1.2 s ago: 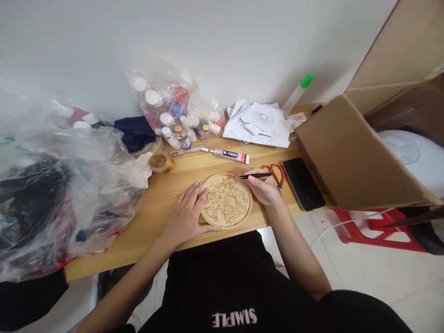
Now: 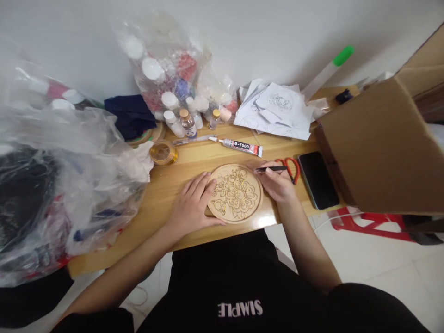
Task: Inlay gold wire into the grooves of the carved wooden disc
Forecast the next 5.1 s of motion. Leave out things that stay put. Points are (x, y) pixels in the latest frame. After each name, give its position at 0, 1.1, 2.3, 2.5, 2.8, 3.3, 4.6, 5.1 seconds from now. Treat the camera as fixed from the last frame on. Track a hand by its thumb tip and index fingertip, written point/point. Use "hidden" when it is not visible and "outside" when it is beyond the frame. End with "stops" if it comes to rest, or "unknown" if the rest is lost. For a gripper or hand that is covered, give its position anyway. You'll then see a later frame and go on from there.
black tweezers: (271, 169) (272, 166) (275, 162) (270, 163) (256, 162) (233, 159) (228, 164) (229, 166)
left hand: (225, 225)/(216, 182) (221, 226)/(209, 175) (216, 218)/(213, 166) (217, 216)/(212, 169) (217, 215)/(212, 173) (216, 216)/(210, 176) unknown
right hand: (266, 171)/(264, 168) (269, 165)/(266, 166) (269, 160)/(267, 161) (262, 161)/(262, 160) (243, 164)/(244, 160) (220, 166)/(218, 164) (219, 168)/(215, 167) (218, 169)/(215, 168)

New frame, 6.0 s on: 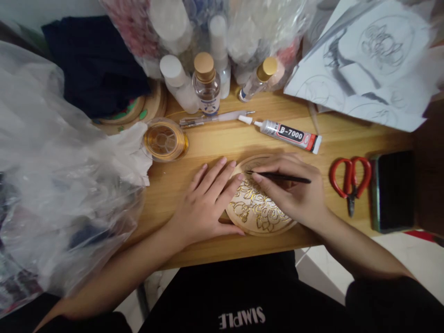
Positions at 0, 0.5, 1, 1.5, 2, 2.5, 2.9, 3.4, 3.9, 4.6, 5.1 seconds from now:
round wooden disc with gold floral pattern: (263, 195) (265, 197) (269, 202) (269, 202) (269, 203) (269, 212) (269, 212) (269, 212) (269, 208) (267, 206) (269, 204)
black tweezers: (279, 177) (307, 153) (322, 152) (313, 162) (305, 161) (310, 162) (321, 169) (315, 162) (311, 162) (311, 163) (328, 161)
left hand: (248, 234)/(242, 177) (244, 237)/(243, 174) (245, 239)/(243, 190) (246, 235)/(242, 187) (246, 236)/(244, 189) (229, 215)/(231, 183) (218, 196)/(225, 173) (236, 208)/(244, 193) (238, 215)/(243, 193) (244, 225)/(243, 192) (247, 238)/(243, 189)
right hand: (256, 177)/(253, 176) (277, 156)/(281, 154) (288, 154)/(290, 152) (277, 166)/(281, 164) (272, 164)/(276, 162) (290, 179)/(283, 167) (303, 189)/(291, 173) (302, 178)/(290, 166) (296, 176)/(289, 167) (294, 178)/(288, 169) (287, 167)/(290, 161)

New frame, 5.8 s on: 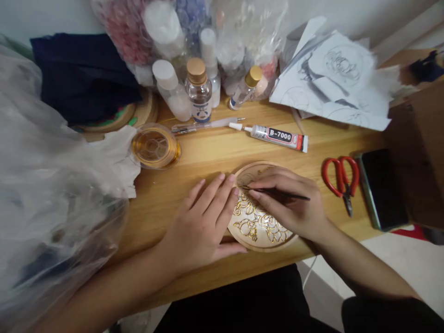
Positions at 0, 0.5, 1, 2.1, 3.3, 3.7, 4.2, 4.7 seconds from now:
black tweezers: (275, 191) (273, 194) (272, 201) (278, 197) (300, 187) (282, 194) (279, 194) (304, 155)
right hand: (252, 195)/(249, 191) (251, 195)/(246, 191) (252, 197)/(244, 195) (255, 196)/(249, 192) (268, 188)/(266, 182) (258, 196)/(255, 191) (256, 197)/(252, 194) (278, 159)/(280, 164)

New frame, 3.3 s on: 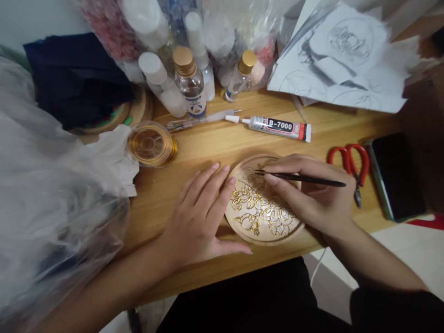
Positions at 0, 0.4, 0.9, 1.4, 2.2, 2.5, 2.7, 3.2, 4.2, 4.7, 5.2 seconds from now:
round wooden disc with gold floral pattern: (266, 199) (265, 200) (264, 200) (269, 204) (262, 199) (262, 198) (262, 199) (264, 199) (270, 212) (265, 197) (256, 182)
black tweezers: (300, 179) (282, 187) (280, 187) (304, 144) (266, 193) (263, 199) (261, 201) (319, 138) (353, 151) (316, 152) (285, 182)
left hand: (250, 248)/(238, 180) (252, 247)/(239, 183) (251, 245)/(239, 182) (253, 247)/(234, 186) (252, 244)/(231, 184) (252, 243)/(231, 184) (252, 246)/(231, 184) (251, 250)/(232, 186) (251, 252)/(237, 213) (242, 237)/(232, 204) (235, 222)/(231, 199)
right hand: (268, 181)/(264, 175) (258, 190)/(254, 185) (255, 191)/(251, 188) (277, 150)/(279, 155) (246, 194)/(242, 193) (246, 194)/(240, 194) (244, 196)/(238, 197) (285, 135)/(288, 137) (325, 159)/(317, 155) (280, 155)/(282, 149) (255, 188)/(253, 183)

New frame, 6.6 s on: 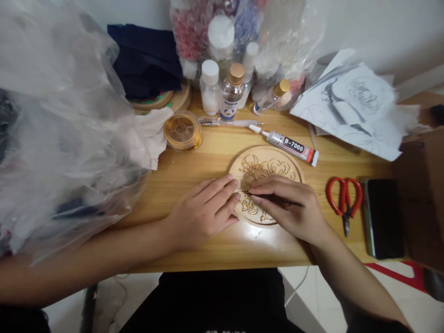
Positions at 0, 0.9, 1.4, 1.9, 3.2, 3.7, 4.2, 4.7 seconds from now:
black tweezers: (275, 198) (272, 201) (272, 200) (270, 199) (274, 201) (273, 205) (288, 201) (275, 206)
right hand: (255, 200)/(251, 197) (254, 203)/(247, 199) (253, 203)/(248, 197) (252, 202)/(247, 199) (255, 200)/(250, 198) (255, 201)/(249, 201) (265, 197)/(263, 193) (256, 201)/(250, 200)

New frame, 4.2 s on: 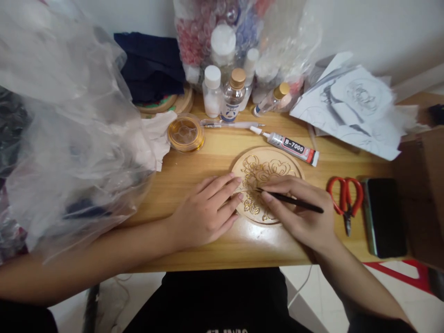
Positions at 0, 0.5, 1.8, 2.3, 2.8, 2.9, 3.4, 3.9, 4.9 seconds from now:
black tweezers: (290, 200) (277, 205) (312, 167) (314, 184) (280, 201) (278, 202) stops
right hand: (267, 196)/(265, 193) (258, 200)/(253, 200) (288, 163)/(288, 164) (280, 183)/(286, 170) (260, 203)/(254, 201) (257, 204)/(252, 202) stops

